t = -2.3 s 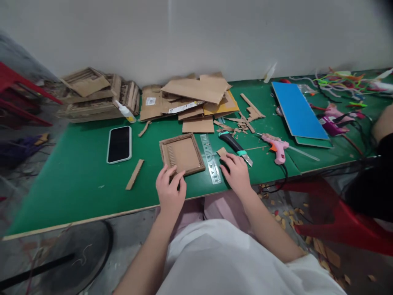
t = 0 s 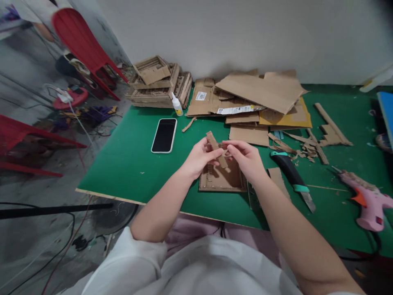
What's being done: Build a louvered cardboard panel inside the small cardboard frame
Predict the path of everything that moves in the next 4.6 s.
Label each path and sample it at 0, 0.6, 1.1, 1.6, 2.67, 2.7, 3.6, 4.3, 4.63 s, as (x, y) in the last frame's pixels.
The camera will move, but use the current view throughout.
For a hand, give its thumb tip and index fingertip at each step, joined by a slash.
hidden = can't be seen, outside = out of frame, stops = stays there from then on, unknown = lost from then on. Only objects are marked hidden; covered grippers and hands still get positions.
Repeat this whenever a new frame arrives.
narrow cardboard strip: (217, 151) (216, 146) (213, 147) (219, 140) (225, 148) (225, 148) (230, 140) (221, 144) (224, 147)
left hand: (226, 152)/(221, 143) (212, 137)/(210, 130) (211, 136)/(208, 135) (216, 141)/(215, 134) (223, 152)/(228, 143) (223, 152)/(228, 143) (227, 163)/(239, 156) (221, 147)/(218, 139) (224, 153)/(222, 144)
right hand: (230, 145)/(224, 141) (222, 153)/(218, 147) (220, 154)/(214, 154) (226, 148)/(224, 141) (232, 153)/(225, 150) (232, 153)/(225, 150) (237, 143)/(232, 134) (226, 151)/(222, 144) (229, 154)/(225, 147)

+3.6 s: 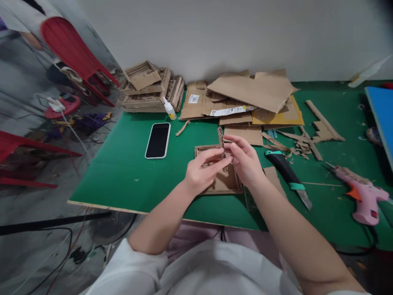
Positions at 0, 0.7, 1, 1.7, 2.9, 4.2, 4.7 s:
narrow cardboard strip: (222, 143) (213, 148) (216, 152) (218, 154) stops
left hand: (221, 166)/(231, 159) (214, 151)/(211, 143) (217, 156)/(215, 148) (217, 157)/(218, 150) (221, 160)/(220, 154) stops
right hand: (229, 146)/(225, 137) (220, 155)/(214, 148) (222, 158)/(217, 151) (224, 157)/(220, 155) (227, 155)/(225, 158) (225, 155)/(221, 155) (225, 157)/(220, 156)

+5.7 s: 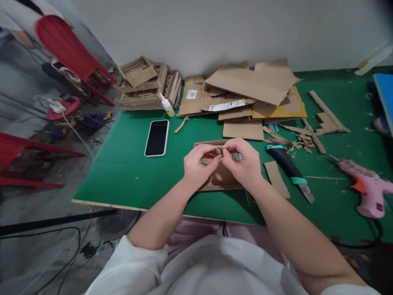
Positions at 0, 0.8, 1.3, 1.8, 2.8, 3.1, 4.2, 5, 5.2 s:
narrow cardboard strip: (219, 152) (220, 154) (218, 146) (215, 141) (203, 140) stops
left hand: (220, 156)/(218, 150) (218, 156)/(221, 150) (216, 156)/(221, 149) (216, 148)/(211, 134) (217, 152)/(211, 140) (218, 153)/(211, 142) (216, 152)/(211, 140) stops
right hand: (226, 151)/(224, 153) (226, 152)/(222, 153) (224, 151)/(219, 149) (222, 155)/(217, 155) (221, 151)/(216, 151) stops

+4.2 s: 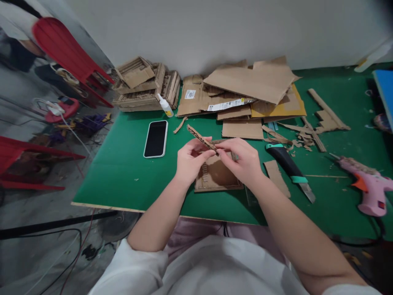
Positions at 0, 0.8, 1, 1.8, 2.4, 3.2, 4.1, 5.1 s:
narrow cardboard strip: (203, 140) (205, 140) (204, 139) (204, 138) (207, 139) (210, 143) stops

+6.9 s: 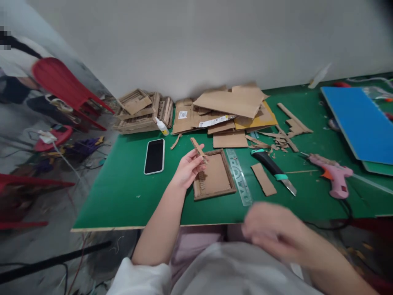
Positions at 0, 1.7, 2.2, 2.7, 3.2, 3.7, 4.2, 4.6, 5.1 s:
narrow cardboard strip: (199, 150) (204, 151) (203, 151) (217, 156) (215, 164) (222, 164) (219, 159) (218, 157) (218, 155)
left hand: (203, 157)/(202, 146) (209, 158)/(207, 146) (208, 160)/(207, 147) (223, 167)/(222, 151) (216, 160)/(221, 158) (219, 161)/(216, 146) (220, 161)/(214, 148) (221, 162)/(215, 151) (221, 162)/(216, 152)

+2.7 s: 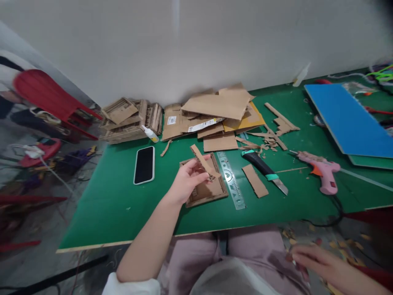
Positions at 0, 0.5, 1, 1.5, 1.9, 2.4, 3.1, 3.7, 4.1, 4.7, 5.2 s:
narrow cardboard strip: (203, 162) (203, 170) (210, 169) (207, 164) (206, 162) stops
left hand: (210, 173)/(208, 157) (204, 166)/(208, 163) (207, 167)/(203, 151) stops
right hand: (293, 261)/(297, 276) (209, 155)/(206, 153) (213, 155)/(213, 152) (211, 158)/(208, 160) (210, 162)/(207, 163) stops

